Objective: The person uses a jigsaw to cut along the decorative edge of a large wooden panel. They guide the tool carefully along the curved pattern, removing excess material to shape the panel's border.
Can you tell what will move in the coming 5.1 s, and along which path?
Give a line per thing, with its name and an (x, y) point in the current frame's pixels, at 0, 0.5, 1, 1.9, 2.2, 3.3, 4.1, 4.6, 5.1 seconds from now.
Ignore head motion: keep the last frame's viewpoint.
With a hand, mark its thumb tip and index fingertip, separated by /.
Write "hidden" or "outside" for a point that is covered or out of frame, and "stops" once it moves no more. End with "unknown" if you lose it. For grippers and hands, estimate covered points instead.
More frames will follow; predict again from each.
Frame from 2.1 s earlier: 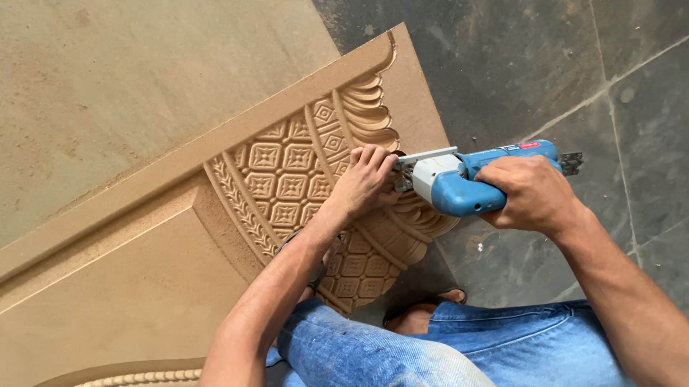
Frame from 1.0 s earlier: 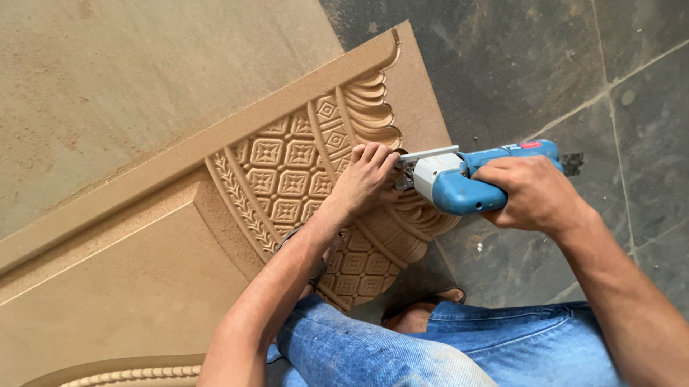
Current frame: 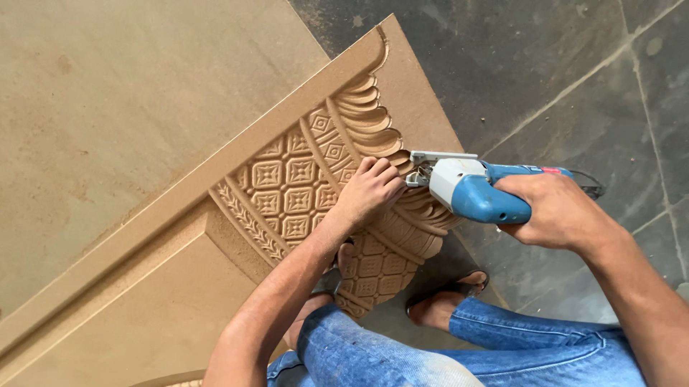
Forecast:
blue and grey jigsaw: (476, 188) (468, 186) (466, 185) (463, 186) (463, 191) (454, 202) (440, 203) (434, 202) (432, 202)
left hand: (400, 190)/(397, 183) (397, 192)/(393, 184) (396, 191)/(389, 185) (394, 191)/(388, 184) (390, 190)/(387, 184) (380, 188)/(383, 176) (373, 185)/(386, 162) (373, 183)/(388, 155) (371, 187)/(388, 154)
right hand: (500, 221)/(499, 206) (492, 219)/(492, 201) (492, 215)/(495, 203) (489, 214)/(492, 206) (489, 226)/(493, 212) (464, 242)/(478, 231) (442, 237)/(452, 231) (432, 234)/(439, 235) (424, 233)/(429, 233)

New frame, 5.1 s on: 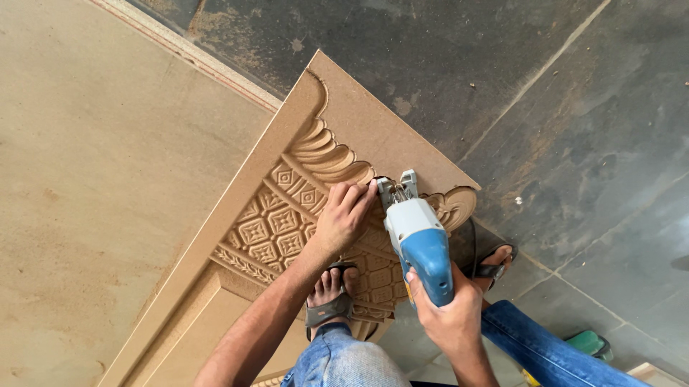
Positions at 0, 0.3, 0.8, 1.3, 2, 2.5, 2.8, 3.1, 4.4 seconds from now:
right hand: (410, 274)/(419, 269) (412, 273)/(424, 268) (410, 273)/(424, 271) (415, 270)/(430, 272) (414, 269)/(428, 269) (417, 268)/(431, 268) (416, 270)/(428, 270) (416, 272)/(429, 274) (441, 276)/(457, 264)

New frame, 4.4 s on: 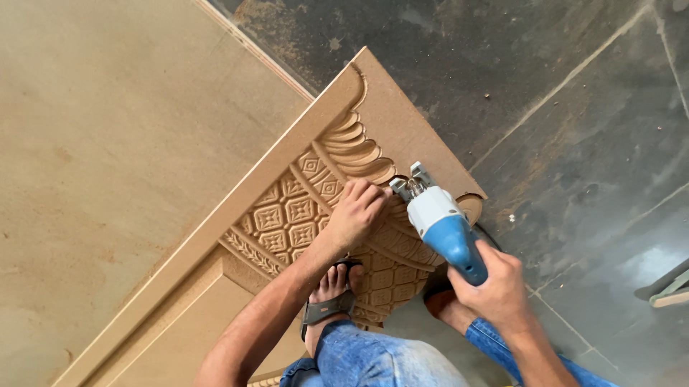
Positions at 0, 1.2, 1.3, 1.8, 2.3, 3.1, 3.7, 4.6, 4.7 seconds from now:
blue and grey jigsaw: (442, 223) (455, 210) (455, 208) (456, 204) (451, 209) (451, 207) (451, 204) (455, 198) (455, 198)
left hand: (380, 211)/(389, 189) (388, 193)/(390, 180) (388, 195)/(391, 180) (390, 191)/(391, 180) (390, 191)/(391, 176) stops
right hand: (451, 267)/(466, 256) (479, 250)/(482, 238) (480, 248)/(483, 236) (481, 244)/(485, 231) (472, 251)/(472, 228) (468, 253)/(471, 228) (470, 250)/(472, 226) (481, 238)/(482, 224) (482, 238)/(485, 224)

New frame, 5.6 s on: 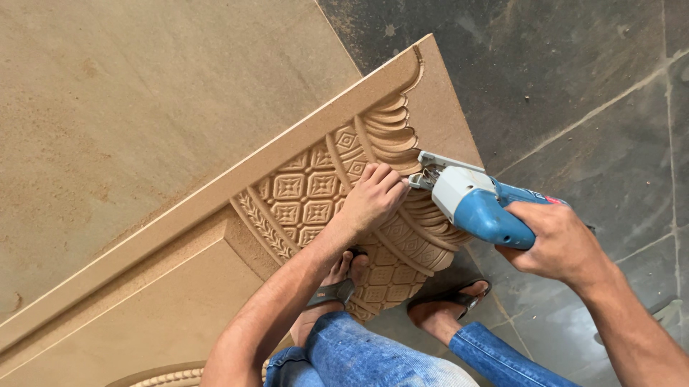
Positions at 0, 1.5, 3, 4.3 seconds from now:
blue and grey jigsaw: (477, 202) (476, 195) (468, 208) (460, 211)
left hand: (404, 192)/(404, 183) (406, 191)/(399, 189) (393, 192)/(399, 180) (382, 191)/(394, 170)
right hand: (501, 246)/(507, 232) (502, 238)/(503, 217) (492, 253)/(499, 240) (467, 260)/(476, 240)

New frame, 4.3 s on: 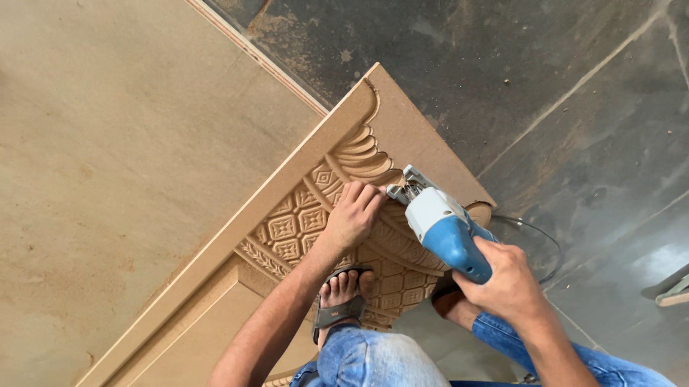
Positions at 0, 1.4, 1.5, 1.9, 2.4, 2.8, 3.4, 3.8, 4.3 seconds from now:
blue and grey jigsaw: (444, 224) (429, 215) (423, 215) (424, 212) (421, 209) stops
left hand: (375, 209)/(382, 187) (355, 198)/(378, 174) (354, 197)/(378, 174) (353, 196)/(377, 172) stops
right hand: (456, 272)/(463, 250) (426, 253)/(435, 246) (418, 253)/(426, 247) (415, 253)/(420, 244) (412, 247)/(419, 242) (405, 245)/(410, 245) stops

